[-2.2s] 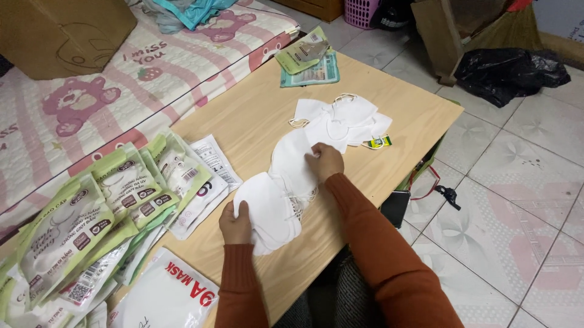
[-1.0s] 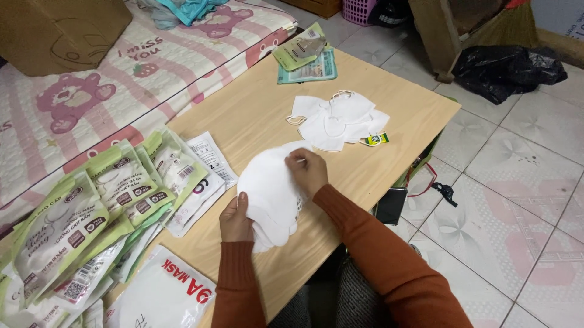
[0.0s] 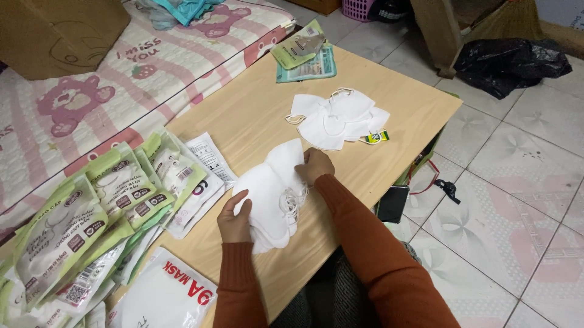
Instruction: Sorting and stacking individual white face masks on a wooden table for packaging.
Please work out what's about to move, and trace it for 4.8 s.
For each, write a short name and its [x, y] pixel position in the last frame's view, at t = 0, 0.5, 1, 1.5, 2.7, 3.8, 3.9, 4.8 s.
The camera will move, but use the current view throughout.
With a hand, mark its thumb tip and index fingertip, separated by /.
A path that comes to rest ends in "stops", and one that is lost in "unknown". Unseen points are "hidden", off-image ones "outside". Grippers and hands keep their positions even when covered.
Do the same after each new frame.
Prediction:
white face mask: [287, 161] [311, 150] [291, 144] [264, 187] [261, 200] hidden hidden hidden
white face mask: hidden hidden hidden [308, 155] [278, 164] [255, 203] hidden hidden
white face mask: hidden hidden hidden hidden hidden [282, 173] [284, 175] [260, 195]
left hand: [248, 200]/[242, 190] [245, 200]/[241, 191] [240, 195]/[241, 191] [244, 199]/[243, 198] [244, 193]/[245, 191] [239, 196]/[244, 198] stops
right hand: [297, 169]/[304, 161] [329, 152]/[331, 146] [312, 139]/[312, 136] [312, 149]/[319, 145] [296, 158]/[298, 149] [303, 144]/[304, 142] [301, 145]/[302, 143] [321, 160]/[324, 155]

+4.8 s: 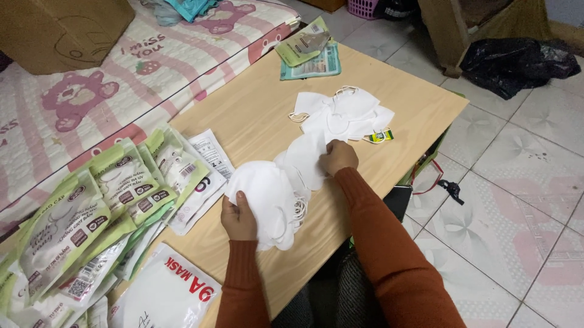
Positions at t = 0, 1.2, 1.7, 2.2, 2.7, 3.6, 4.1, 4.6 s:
white face mask: [308, 157] [228, 201] hidden hidden hidden hidden hidden hidden
white face mask: hidden [256, 165] [205, 207] [224, 197] [236, 198] [256, 201] hidden hidden
stack of white face masks: [276, 230] [276, 230] [276, 230] [259, 228] [295, 174] [299, 189] stops
white face mask: hidden hidden hidden hidden hidden [284, 166] [261, 198] [259, 199]
left hand: [240, 193]/[240, 188] [217, 211]/[211, 201] [190, 211]/[194, 205] [212, 202]/[201, 196] [217, 201]/[219, 195] [247, 190]/[252, 191] [254, 204]/[220, 187] [248, 195]/[249, 192]
right hand: [324, 159]/[327, 153] [269, 166]/[272, 162] [212, 198]/[218, 193] [240, 211]/[256, 172] [302, 166]/[319, 135] [296, 153]/[301, 138] [310, 169]/[318, 146] [308, 153]/[308, 147]

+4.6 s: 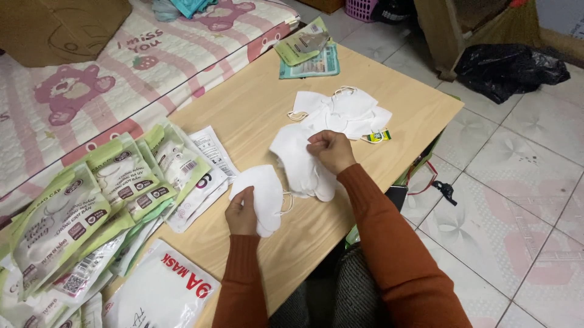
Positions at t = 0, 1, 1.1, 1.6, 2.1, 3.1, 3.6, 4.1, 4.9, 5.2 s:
white face mask: [294, 157] [259, 198] [259, 198] hidden hidden hidden hidden hidden hidden hidden
white face mask: hidden [279, 171] [279, 168] [260, 196] hidden hidden hidden hidden hidden hidden
white face mask: hidden hidden hidden [279, 163] [270, 173] [269, 197] [269, 197] hidden hidden hidden
white face mask: hidden hidden hidden hidden [316, 153] [309, 158] [313, 158] [268, 193] [268, 196] hidden
white face mask: hidden hidden hidden hidden hidden hidden hidden [312, 158] [311, 153] [271, 191]
right hand: [309, 149]/[309, 143] [297, 159]/[295, 155] [298, 158]/[296, 153] [293, 152]/[292, 147] [288, 159]/[286, 155] [314, 172]/[315, 160] [319, 153]/[318, 149] [272, 190]/[268, 185] [309, 169]/[308, 165] [272, 198]/[268, 196]

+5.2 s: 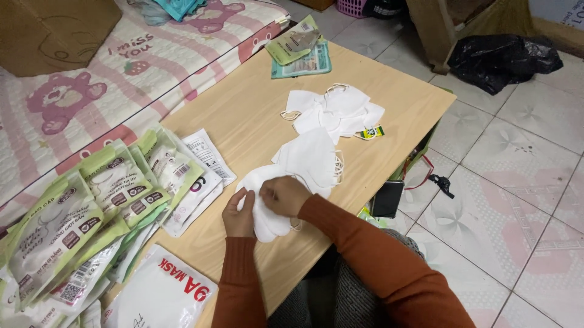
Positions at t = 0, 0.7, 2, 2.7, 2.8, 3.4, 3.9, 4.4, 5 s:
white face mask: [308, 157] [302, 150] [265, 196] hidden hidden hidden hidden hidden hidden
white face mask: hidden hidden [289, 162] [259, 193] [259, 193] hidden hidden hidden hidden
white face mask: hidden hidden hidden [299, 156] [299, 157] [262, 190] [265, 193] hidden hidden
white face mask: hidden hidden hidden hidden hidden [308, 158] [300, 155] [266, 185] [262, 193]
left hand: [250, 192]/[244, 188] [251, 197]/[236, 187] [251, 193]/[249, 193] [237, 198]/[234, 193] [237, 197]/[230, 191] [244, 191]/[241, 188] [240, 199]/[236, 188] [242, 188]/[240, 185] [242, 198]/[235, 189]
right hand: [266, 198]/[263, 196] [301, 166]/[302, 161] [287, 177]/[285, 171] [305, 176]/[303, 165] [306, 175]/[304, 166] [266, 201]/[266, 199] [310, 172]/[309, 164] [277, 184]/[278, 180] [309, 170]/[307, 162]

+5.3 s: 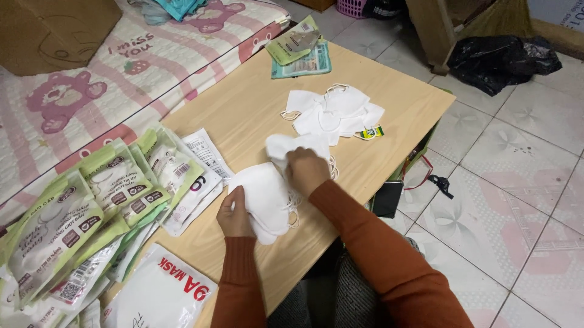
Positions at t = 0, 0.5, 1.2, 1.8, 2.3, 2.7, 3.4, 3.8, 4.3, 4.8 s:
white face mask: [286, 155] [260, 191] [256, 191] hidden hidden hidden hidden hidden hidden hidden
white face mask: hidden [298, 155] [275, 165] [258, 192] [258, 194] hidden hidden hidden hidden hidden
white face mask: hidden hidden [305, 151] [299, 155] [282, 158] [258, 190] [261, 193] hidden hidden hidden
white face mask: hidden hidden hidden hidden hidden [303, 152] [301, 146] [256, 185] [259, 189] [260, 192]
white face mask: hidden hidden hidden hidden hidden hidden hidden [302, 158] [300, 154] [299, 146]
left hand: [237, 190]/[236, 188] [237, 195]/[236, 191] [241, 195]/[240, 192] [241, 198]/[217, 185] [237, 191]/[235, 187] [241, 196]/[232, 189] [239, 197]/[235, 188] [245, 193]/[241, 189] stops
right hand: [291, 167]/[291, 161] [295, 173]/[297, 165] [281, 172]/[278, 163] [297, 179]/[301, 167] [287, 169]/[286, 162] [279, 179]/[276, 176] [304, 157]/[302, 156] [259, 199]/[255, 197] [305, 173]/[305, 169] [306, 159]/[303, 158]

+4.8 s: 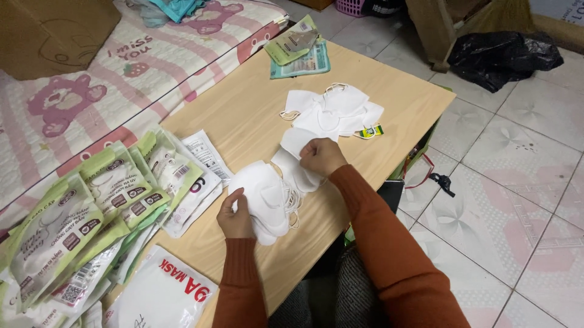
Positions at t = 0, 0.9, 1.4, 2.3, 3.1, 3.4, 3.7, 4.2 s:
white face mask: [298, 146] [260, 187] [254, 191] hidden hidden hidden hidden hidden
white face mask: hidden [298, 159] [275, 152] [255, 190] hidden hidden hidden hidden
white face mask: hidden hidden hidden [275, 146] [256, 189] [258, 191] hidden hidden
white face mask: hidden hidden hidden hidden [295, 160] [297, 139] [270, 173] [256, 189]
left hand: [241, 196]/[240, 190] [241, 193]/[236, 187] [239, 198]/[226, 188] [227, 190]/[241, 195] [240, 196]/[227, 182] [237, 194]/[234, 184] [234, 186]/[240, 182] [227, 194]/[231, 190]
right hand: [306, 159]/[303, 157] [314, 155]/[323, 141] [296, 147]/[298, 142] [299, 139]/[295, 139] [307, 163]/[315, 154] [310, 135]/[315, 130] [277, 162]/[280, 155] [301, 138]/[296, 140]

